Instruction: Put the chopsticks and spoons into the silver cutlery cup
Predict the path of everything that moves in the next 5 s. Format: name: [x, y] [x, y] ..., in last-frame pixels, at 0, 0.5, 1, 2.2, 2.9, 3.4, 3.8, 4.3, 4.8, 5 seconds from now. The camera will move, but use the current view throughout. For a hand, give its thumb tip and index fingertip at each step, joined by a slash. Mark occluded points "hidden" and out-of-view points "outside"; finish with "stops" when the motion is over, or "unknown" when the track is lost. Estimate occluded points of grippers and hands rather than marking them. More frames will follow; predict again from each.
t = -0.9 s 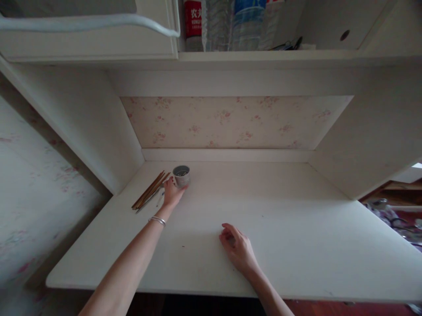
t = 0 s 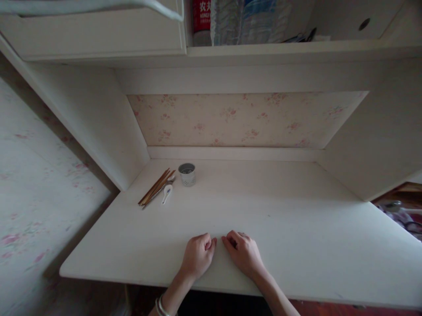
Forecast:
white ceramic spoon: [167, 193] [167, 193] [167, 193] [167, 193] [167, 193] [166, 192] [163, 212] [190, 228] stops
metal spoons: [164, 187] [164, 187] [164, 187] [164, 187] [164, 187] [170, 180] [172, 191] [198, 203] [200, 205] [194, 211]
brown wooden chopstick: [155, 187] [155, 187] [155, 187] [155, 187] [155, 187] [157, 186] [154, 203] [178, 214] stops
left hand: [214, 239]/[205, 251] [215, 239]/[206, 251] [215, 239]/[207, 252] [215, 239]/[207, 251] [198, 221]/[191, 228] [173, 189]/[168, 182] [167, 206]/[163, 200] [193, 223]/[191, 215] [193, 226]/[190, 214] [186, 231]/[184, 221]
right hand: [226, 237]/[228, 247] [225, 237]/[228, 246] [225, 237]/[227, 246] [225, 237]/[228, 246] [226, 237]/[228, 246] [226, 236]/[229, 246] [226, 236]/[228, 245] [226, 236]/[228, 245] [218, 220]/[219, 223] [201, 200]/[200, 191]

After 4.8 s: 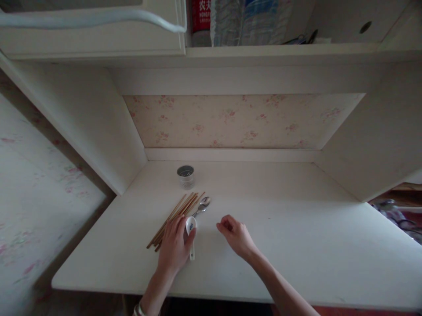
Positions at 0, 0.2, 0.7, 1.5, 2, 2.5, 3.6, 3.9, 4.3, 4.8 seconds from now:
silver cutlery cup: [186, 176] [186, 176] [186, 177] [245, 209] [241, 212] stops
white ceramic spoon: [191, 233] [191, 234] [191, 234] [202, 232] [209, 230] [217, 224] [217, 224] hidden hidden hidden
metal spoons: [200, 209] [194, 215] [197, 211] [203, 208] [207, 210] stops
brown wooden chopstick: hidden hidden hidden hidden hidden [189, 212] [214, 186] [230, 184] [231, 195] [236, 194]
brown wooden chopstick: hidden hidden hidden [190, 208] [197, 209] stops
brown wooden chopstick: [179, 219] [179, 219] [180, 218] [190, 211] [196, 214] stops
left hand: [193, 231]/[189, 219] [185, 237]/[183, 226] [185, 238]/[187, 227] [194, 233]/[196, 222] [191, 226]/[191, 220] [187, 220]/[186, 225] [225, 195]/[223, 193] [237, 192]/[236, 193] [238, 197]/[237, 198] [242, 193]/[244, 201]
right hand: [219, 224]/[219, 227] [201, 204]/[200, 194] [190, 181]/[189, 178] [254, 216]/[251, 214] [249, 225]/[247, 221] [244, 226]/[242, 220] [252, 234]/[249, 234] stops

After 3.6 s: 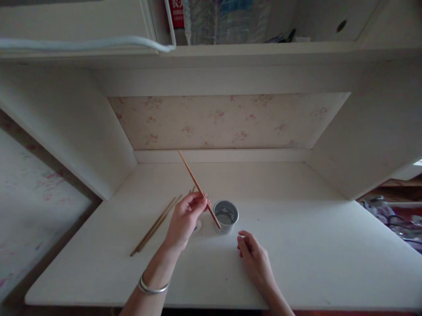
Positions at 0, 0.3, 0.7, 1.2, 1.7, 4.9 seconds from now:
brown wooden chopstick: [200, 190] [218, 187] [220, 198] [224, 197] stops
left hand: [207, 200]/[207, 197] [223, 195]/[223, 196] [224, 200]/[224, 202] [228, 197]/[231, 204] [228, 197]/[230, 205] [211, 256]/[215, 256]
right hand: [240, 238]/[237, 237] [240, 237]/[237, 239] [239, 238]/[237, 241] [239, 238]/[236, 241] [239, 239]/[236, 242] [161, 221]/[157, 224]

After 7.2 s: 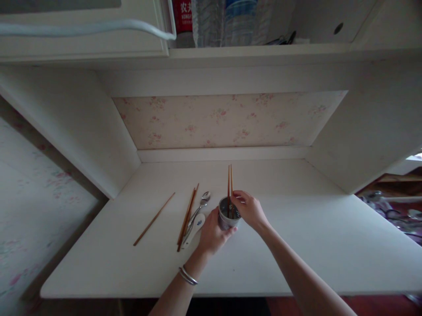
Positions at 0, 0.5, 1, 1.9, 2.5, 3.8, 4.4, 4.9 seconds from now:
light wooden chopstick: [154, 219] [154, 219] [154, 219] [154, 219] [158, 212] [204, 182] [227, 188] [230, 194]
right hand: [233, 197]/[231, 196] [232, 196]/[229, 194] [231, 193]/[228, 194] [228, 227]/[237, 200] [227, 227]/[234, 207] stops

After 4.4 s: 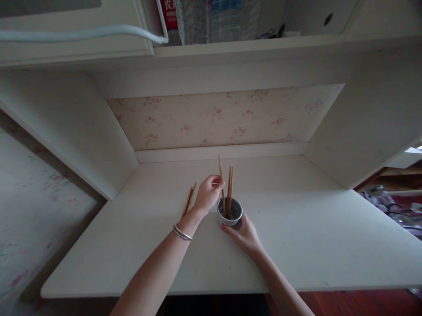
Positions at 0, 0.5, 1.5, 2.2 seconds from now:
light wooden chopstick: [222, 186] [225, 193] [229, 193] [229, 193]
left hand: [225, 181]/[224, 180] [228, 193]/[227, 193] [230, 194]/[229, 195] [231, 196]/[231, 196]

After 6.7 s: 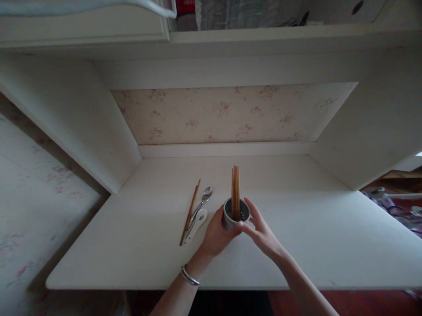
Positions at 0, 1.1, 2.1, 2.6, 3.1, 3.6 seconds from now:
brown wooden chopstick: [189, 215] [189, 214] [182, 213] [202, 210] [202, 207] [207, 190]
right hand: [239, 218]/[243, 198] [232, 227]/[240, 205] stops

